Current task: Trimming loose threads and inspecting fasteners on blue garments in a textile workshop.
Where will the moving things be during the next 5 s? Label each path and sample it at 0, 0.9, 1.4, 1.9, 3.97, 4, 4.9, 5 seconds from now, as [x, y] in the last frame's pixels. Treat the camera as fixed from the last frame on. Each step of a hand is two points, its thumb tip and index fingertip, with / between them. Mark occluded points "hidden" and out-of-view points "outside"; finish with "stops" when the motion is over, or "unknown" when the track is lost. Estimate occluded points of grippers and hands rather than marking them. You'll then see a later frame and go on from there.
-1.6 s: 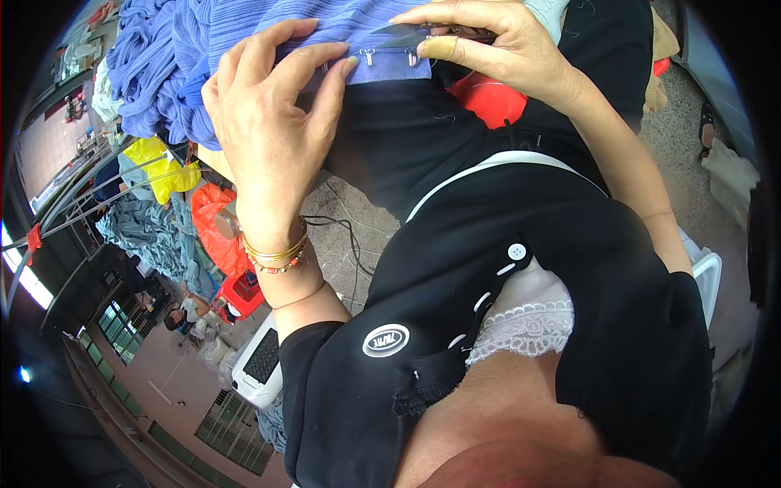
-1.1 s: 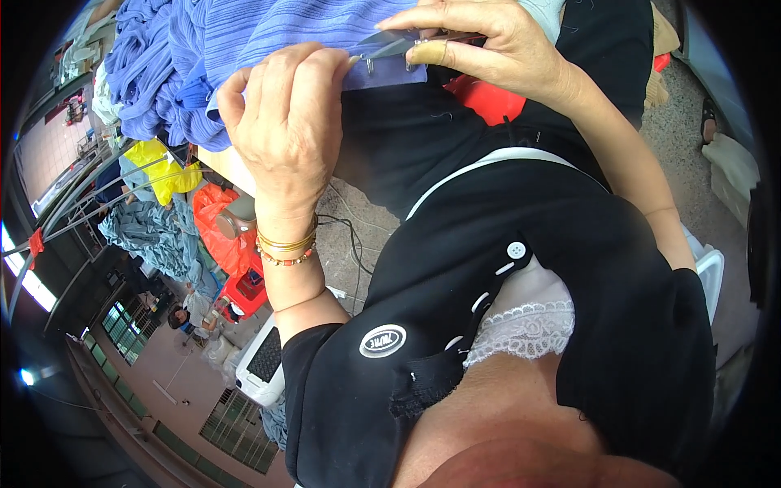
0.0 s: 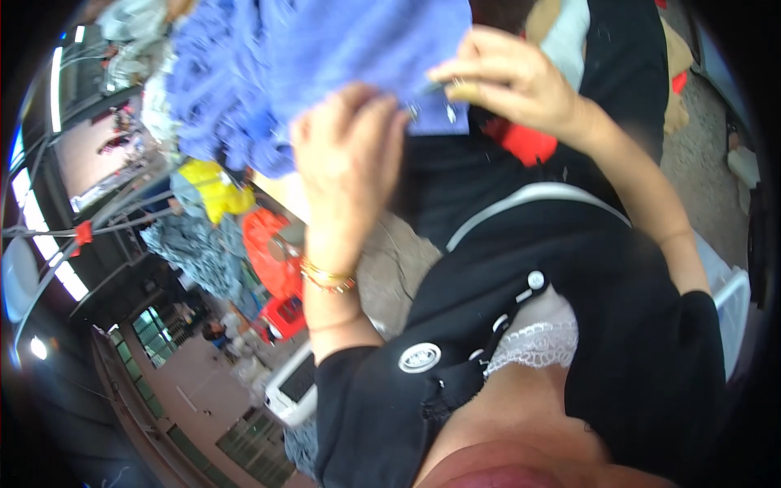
black thread snips: [442, 85] [468, 72] [472, 70] [453, 78] [461, 61] [463, 60] [446, 0] outside
blue ribbed garment with hooks: [366, 51] [385, 87] [370, 83] [333, 96] [349, 92] [350, 88] [333, 22] [336, 33]
left hand: [398, 121]/[390, 101] [387, 119]/[360, 108] [364, 121]/[357, 110] [310, 145]/[303, 140] [283, 127]/[284, 122] [285, 129]/[285, 123] [408, 78]/[382, 59] [359, 74]/[355, 69]
right hand: [458, 94]/[440, 77] [462, 91]/[439, 58] [469, 88]/[450, 56] [449, 96]/[425, 63] [457, 81]/[434, 46] [460, 81]/[436, 45] [465, 49]/[461, 36] [429, 46]/[438, 48]

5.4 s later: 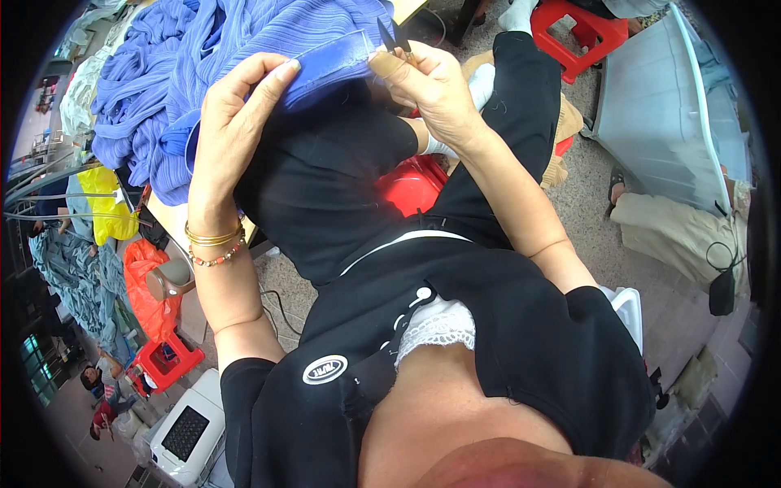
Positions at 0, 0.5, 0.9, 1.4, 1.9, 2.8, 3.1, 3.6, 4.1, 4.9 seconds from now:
black thread snips: [395, 40] outside outside outside outside [371, 92] [297, 142] [299, 147] [293, 147] [266, 163]
blue ribbed garment with hooks: [299, 43] [323, 46] [361, 12] [301, 54] [286, 71] [273, 125] [266, 123] [264, 126] [265, 122] [266, 132]
left hand: [291, 70]/[293, 76] [290, 91]/[289, 77] [218, 111]/[228, 95] [178, 149]/[182, 142] [126, 216]/[130, 178] [253, 163]/[240, 144] [255, 162]/[248, 155] [251, 166]/[241, 165] [260, 170]/[251, 166] [214, 194]/[217, 174]
right hand: [379, 63]/[371, 75] [476, 14]/[472, 16] outside outside outside [391, 93]/[369, 69] [309, 157]/[283, 114] [308, 162]/[282, 130] [306, 159]/[280, 130] [293, 165]/[251, 152]

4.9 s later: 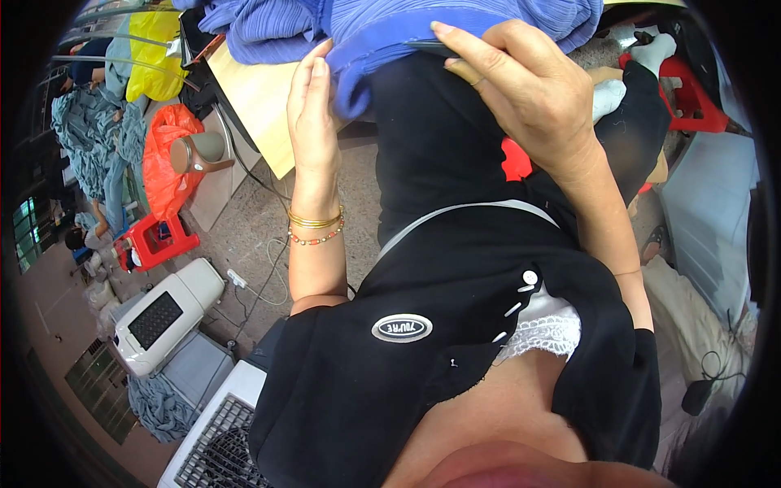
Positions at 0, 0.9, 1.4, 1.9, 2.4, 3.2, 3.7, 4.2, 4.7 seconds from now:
black thread snips: [437, 49] [455, 47] [490, 89] [735, 299] [737, 237] [669, 143] [576, 101] stops
blue ribbed garment with hooks: [409, 24] [416, 25] outside outside [635, 27] hidden hidden hidden hidden
left hand: [318, 61]/[325, 43] [281, 70]/[282, 48] [452, 92]/[453, 54] outside unknown
right hand: [460, 68]/[436, 26] [469, 71]/[454, 29] [475, 108]/[471, 64] [728, 275]/[741, 214] [739, 210]/[731, 163] [660, 128]/[660, 99] [560, 93]/[550, 87] stops

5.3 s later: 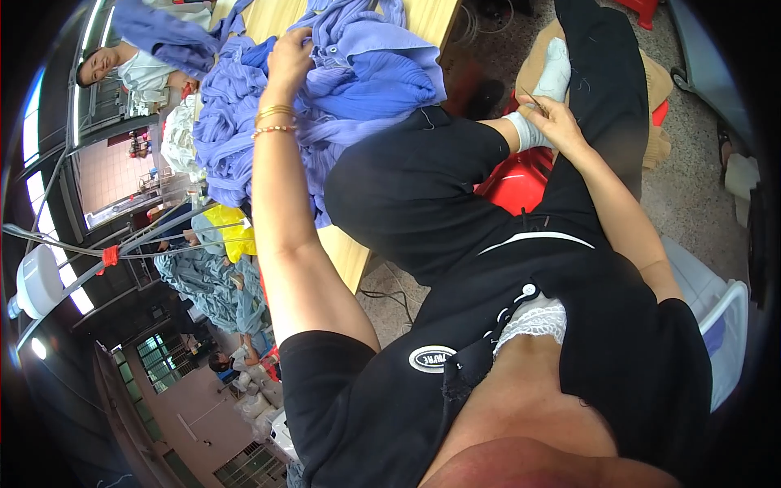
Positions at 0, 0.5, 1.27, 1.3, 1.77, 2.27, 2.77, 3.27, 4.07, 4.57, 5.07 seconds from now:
black thread snips: [535, 102] [534, 107] [552, 96] [553, 92] [458, 77] [412, 91] [368, 108] outside outside [538, 31] [501, 70]
blue ribbed garment with hooks: [366, 61] [375, 67] [378, 120] [373, 121] [336, 135] [313, 149] [314, 131] [300, 32] [173, 131] [416, 134] [375, 167]
left hand: [311, 37]/[311, 28] [321, 47]/[324, 24] [267, 206]/[255, 196] [269, 208]/[257, 196] [260, 207]/[257, 187] [289, 236]/[279, 215] [268, 186]/[265, 160] [167, 87]/[165, 67] [143, 249]/[132, 234] [374, 241]/[365, 223] [365, 218]/[341, 207]
right hand: [527, 110]/[522, 97] [520, 116]/[519, 102] [533, 106]/[528, 85] [534, 100]/[530, 74] [456, 94]/[438, 81] unknown

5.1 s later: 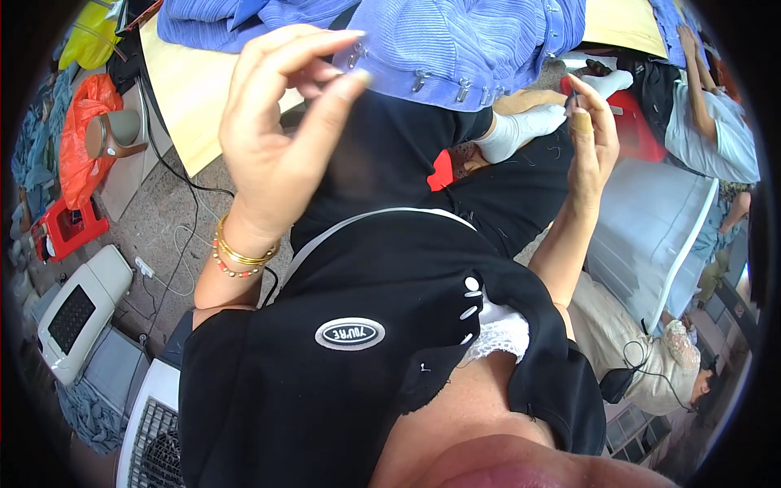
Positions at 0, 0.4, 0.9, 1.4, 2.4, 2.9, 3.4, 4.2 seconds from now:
black thread snips: [574, 105] [479, 84] [417, 56] [381, 55] [485, 93] [435, 82] [452, 87] [475, 95]
blue ribbed garment with hooks: [458, 46] [448, 34] [434, 26] [422, 21] [419, 40] [399, 25] [434, 52] [442, 45]
left hand: [355, 82]/[347, 37] [368, 68]/[368, 37] [339, 49]/[343, 36] [339, 43]/[337, 35] [407, 66]/[410, 48] [372, 44]/[384, 39] [411, 98]/[421, 64] [398, 66]/[406, 48]
right hand: [570, 111]/[574, 84] [470, 105]/[481, 52] [430, 89]/[408, 30] [406, 62]/[397, 32] [473, 118]/[494, 64] [445, 106]/[457, 60] [515, 93]/[530, 56] [471, 115]/[491, 75]

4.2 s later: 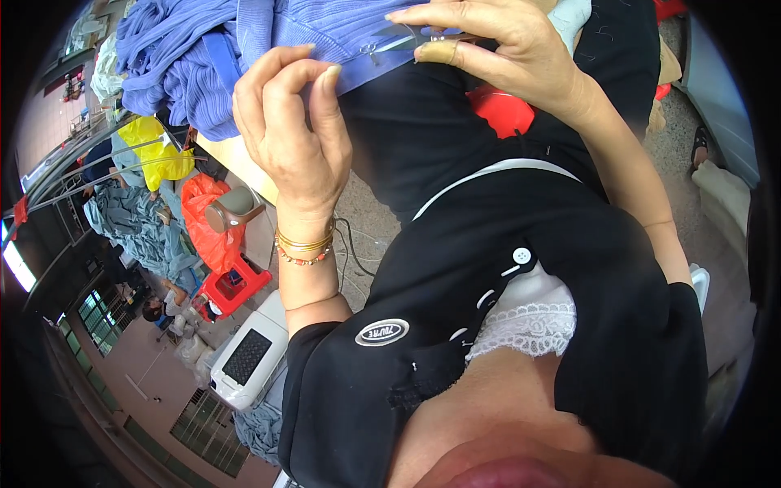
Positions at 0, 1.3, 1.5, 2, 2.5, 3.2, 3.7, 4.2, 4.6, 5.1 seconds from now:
black thread snips: [409, 38] [442, 15] [458, 13] [450, 15] [404, 22] [328, 73] outside [379, 41] [386, 31] outside
blue ribbed garment with hooks: [342, 30] [335, 38] [324, 40] [347, 47] [321, 54] [289, 65] [325, 33] [313, 33] [311, 36] [339, 49]
left hand: [339, 67]/[322, 57] [269, 51]/[221, 47] [245, 78]/[217, 65] [281, 111]/[268, 101] [318, 91]/[299, 79] [305, 92]/[297, 91] [333, 71]/[320, 63] [336, 66]/[329, 64] [342, 79]/[329, 79] [285, 127]/[273, 125]
right hand: [428, 55]/[400, 13] [432, 38]/outside [439, 30]/outside [430, 38]/outside [412, 46]/outside [362, 71]/[323, 48] [429, 14]/outside [404, 52]/[362, 15] [401, 45]/[367, 15] [430, 5]/outside

